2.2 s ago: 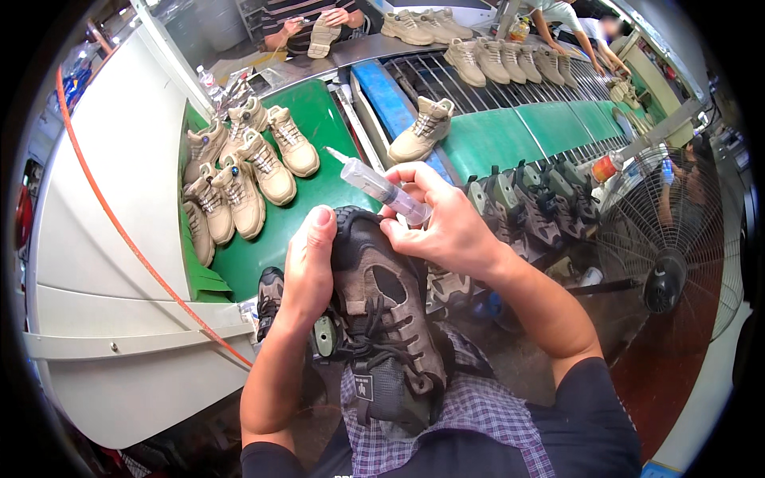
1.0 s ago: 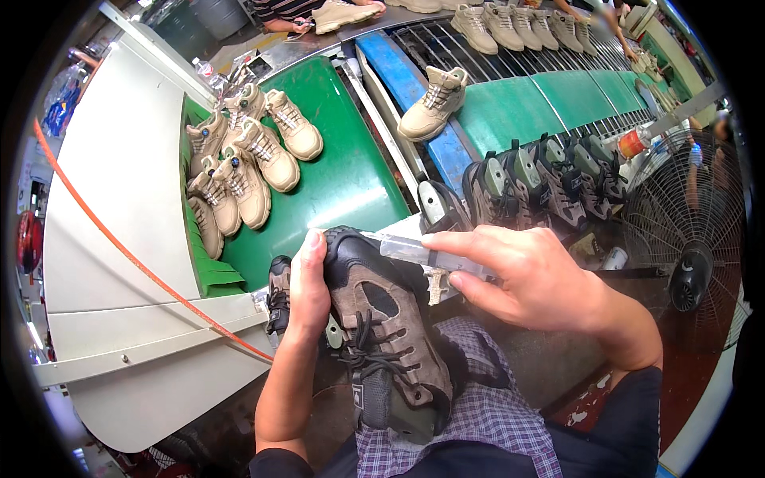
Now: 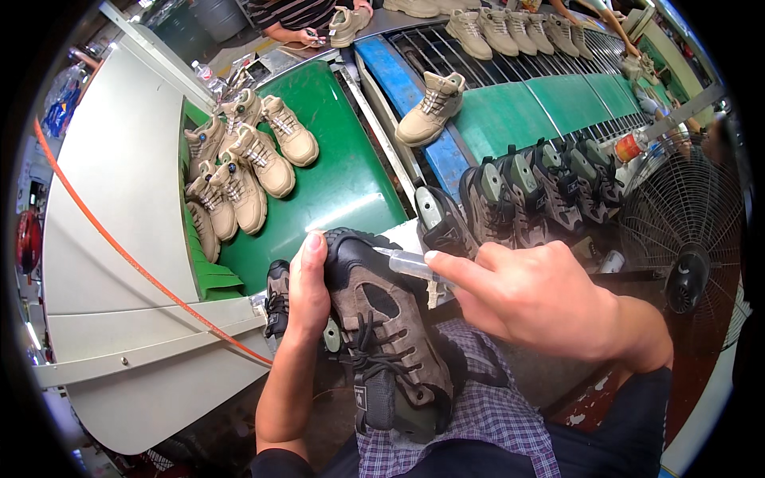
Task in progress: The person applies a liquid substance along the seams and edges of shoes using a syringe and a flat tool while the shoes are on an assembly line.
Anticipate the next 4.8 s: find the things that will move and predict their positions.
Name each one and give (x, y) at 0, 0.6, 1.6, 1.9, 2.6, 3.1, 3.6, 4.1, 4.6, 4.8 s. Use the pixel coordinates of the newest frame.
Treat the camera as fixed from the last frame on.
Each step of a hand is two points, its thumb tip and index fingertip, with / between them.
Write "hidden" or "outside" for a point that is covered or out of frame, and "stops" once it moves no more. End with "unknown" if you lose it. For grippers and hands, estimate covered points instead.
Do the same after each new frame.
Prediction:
clear plastic syringe: (416, 266) (412, 245) (399, 240) (408, 253) (367, 192) (376, 191) (381, 187) (437, 206) hidden hidden
brown and black hiking shoe: (387, 329) (378, 323) (381, 313) (378, 310) (385, 310) (395, 313) (397, 313) (398, 298) (475, 277) (483, 278)
left hand: (310, 232)/(353, 241) (300, 221)/(339, 227) (308, 215)/(347, 220) (306, 216)/(343, 219) (321, 227)/(369, 230) (332, 223)/(377, 225) (331, 220)/(374, 222) (320, 209)/(355, 209) (392, 230)/(407, 212) (437, 243)/(415, 206)
right hand: (470, 296)/(446, 259) (466, 276)/(439, 240) (464, 268)/(440, 232) (473, 283)/(446, 245) (371, 229)/(372, 194) (387, 225)/(377, 193) (394, 218)/(381, 188) (436, 235)/(438, 211) (475, 243)/(461, 230) (491, 237)/(470, 225)

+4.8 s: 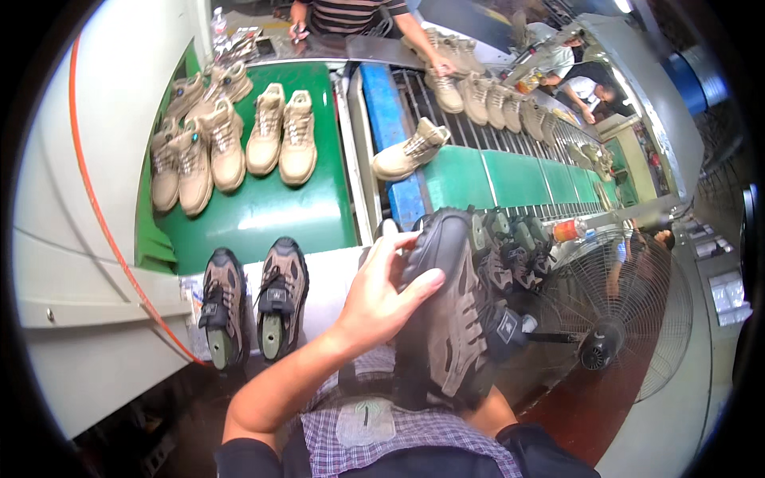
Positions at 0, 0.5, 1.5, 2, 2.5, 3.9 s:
brown and black hiking shoe: (452, 313) (448, 318) (443, 324) (467, 320) (462, 325) (462, 312)
left hand: (434, 275)/(413, 237) (394, 243)/(419, 246) (400, 310)/(416, 246) (427, 304)/(433, 250) (415, 285)/(420, 283) (227, 277)/(224, 242)
right hand: (456, 279)/(438, 265) (456, 258)/(430, 246) (465, 260)/(435, 242) (476, 257)/(445, 239) (482, 264)/(457, 248) (479, 249)/(457, 233)

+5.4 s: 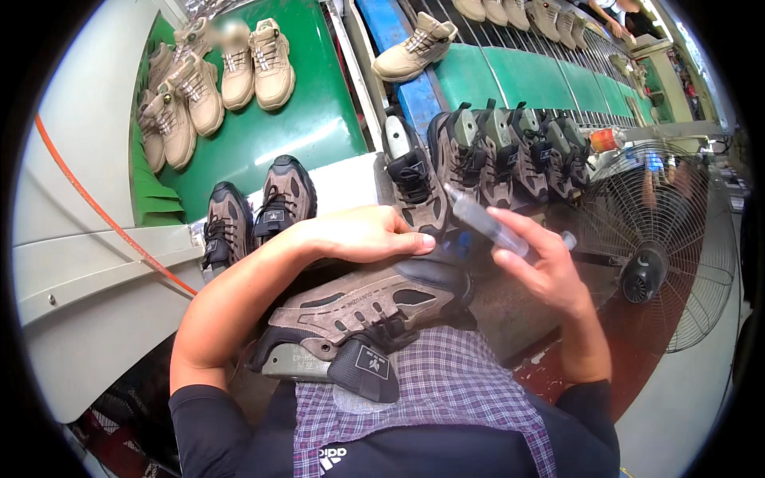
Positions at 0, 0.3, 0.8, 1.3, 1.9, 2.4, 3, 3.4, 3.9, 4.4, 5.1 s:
clear plastic syringe: (490, 226) (483, 268) (448, 263) (429, 256) (462, 251) (479, 258) (438, 262) (405, 268) (425, 265) (462, 263) (447, 256)
brown and black hiking shoe: (359, 317) (358, 321) (350, 323) (347, 318) (346, 318) (348, 314) (345, 327) (348, 332) (351, 329) (348, 322) (348, 315)
left hand: (431, 244)/(398, 258) (429, 245)/(390, 265) (426, 248)/(389, 266) (423, 242)/(386, 262) (411, 240)/(378, 260) (409, 241)/(387, 259) (408, 256)/(389, 279) (417, 262)/(388, 280) (416, 260)/(393, 277) (408, 253)/(383, 274) (409, 246)/(388, 270)
right hand: (496, 258)/(491, 210) (510, 294)/(486, 249) (492, 279)/(457, 248) (488, 266)/(454, 237) (515, 263)/(482, 234) (532, 273)/(498, 243) (504, 275)/(460, 248) (477, 274)/(432, 250) (510, 272)/(454, 252) (529, 281)/(495, 252) (516, 273)/(478, 242)

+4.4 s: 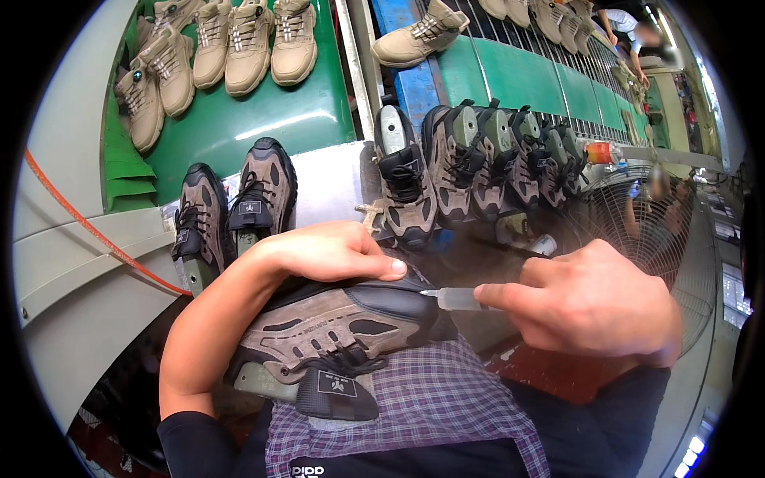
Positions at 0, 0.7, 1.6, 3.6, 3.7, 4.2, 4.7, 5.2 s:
clear plastic syringe: (464, 299) (451, 293) (398, 282) (460, 292) (449, 292) (456, 289) (491, 266) (451, 214)
brown and black hiking shoe: (332, 337) (332, 329) (335, 328) (333, 328) (331, 330) (331, 328) (330, 323) (336, 317)
left hand: (401, 270)/(370, 284) (402, 262)/(376, 280) (409, 259)/(376, 276) (400, 258)/(361, 278) (399, 259)/(364, 278) (400, 257)/(357, 275) (391, 250)/(354, 267) (373, 243)/(356, 268)
right hand: (530, 326)/(501, 292) (519, 319)/(487, 283) (481, 306)/(431, 272) (526, 317)/(498, 286) (515, 314)/(492, 287) (520, 306)/(502, 284) (551, 293)/(519, 249) (468, 264)/(457, 196)

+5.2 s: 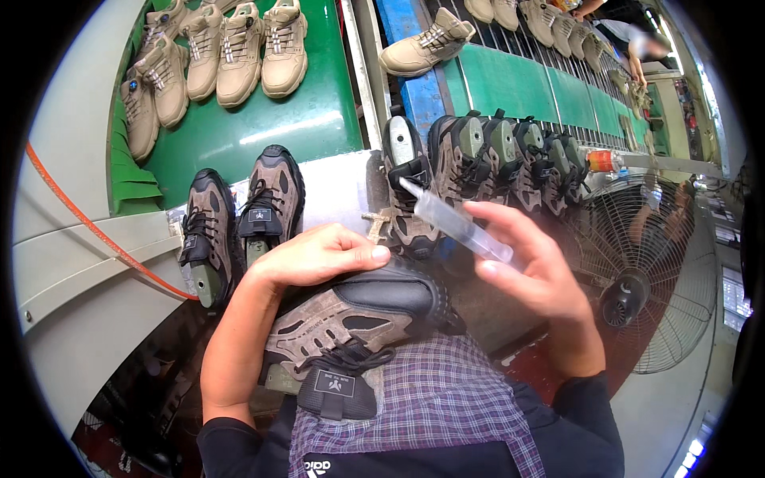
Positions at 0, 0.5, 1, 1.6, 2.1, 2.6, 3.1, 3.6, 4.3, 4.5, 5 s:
clear plastic syringe: (461, 227) (386, 234) (378, 231) (415, 187) (494, 209) (506, 192) (485, 175) (514, 201) (533, 235) (527, 233) (515, 221)
brown and black hiking shoe: (347, 325) (353, 334) (351, 337) (338, 308) (354, 257) (332, 222) (334, 206) (290, 209) (304, 195) stops
brown and black hiking shoe: (409, 185) (409, 185) (409, 185) (409, 185) (409, 185) (409, 185) (409, 185) (409, 185) (410, 191) (403, 189) (394, 188)
left hand: (384, 253)/(367, 277) (390, 260)/(379, 281) (387, 259)/(380, 280) (343, 231)/(353, 251) (355, 188)/(361, 205) (315, 173)/(317, 175) (346, 229)/(337, 191) (285, 216)/(259, 191) (389, 181)/(417, 167) (374, 185)/(398, 168) (361, 193)/(381, 175)
right hand: (477, 275)/(467, 209) (399, 285)/(380, 226) (395, 276)/(372, 230) (426, 219)/(415, 189) (495, 246)/(495, 218) (508, 222)/(507, 193) (488, 210)/(484, 180) (512, 227)/(511, 203) (527, 258)/(529, 237) (520, 257)/(523, 235) (511, 249)/(512, 225)

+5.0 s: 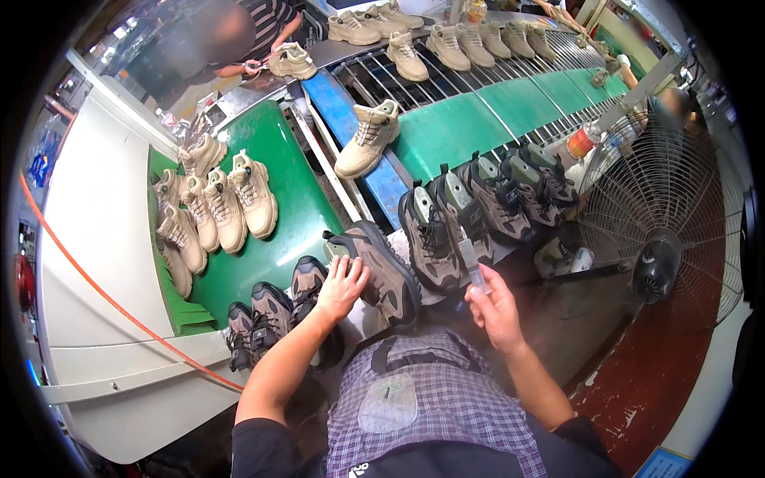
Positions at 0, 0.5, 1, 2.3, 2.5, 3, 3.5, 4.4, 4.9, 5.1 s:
clear plastic syringe: (471, 263) (483, 274) (500, 280) (330, 292) (370, 255) (456, 268) (465, 337) (433, 343) (437, 335) (422, 332)
brown and black hiking shoe: (380, 272) (393, 269) (389, 266) (369, 378) (376, 372) (380, 381) (381, 384) (383, 382) (378, 375) (377, 378)
left hand: (356, 286)/(365, 266) (372, 272)/(389, 255) (356, 271)/(364, 250) (303, 302)/(314, 315) (367, 300)/(377, 286) (406, 327)/(406, 334) (418, 328)/(410, 343) (418, 322)/(405, 340) (411, 316)/(403, 336) (410, 318)/(402, 339)
right hand: (472, 290)/(474, 266) (479, 298)/(482, 275) (494, 301)/(497, 279) (355, 307)/(338, 289) (380, 284)/(375, 259) (472, 297)/(459, 261) (502, 345)/(468, 321) (495, 353)/(465, 326) (498, 337)/(460, 317) (484, 333)/(449, 312)

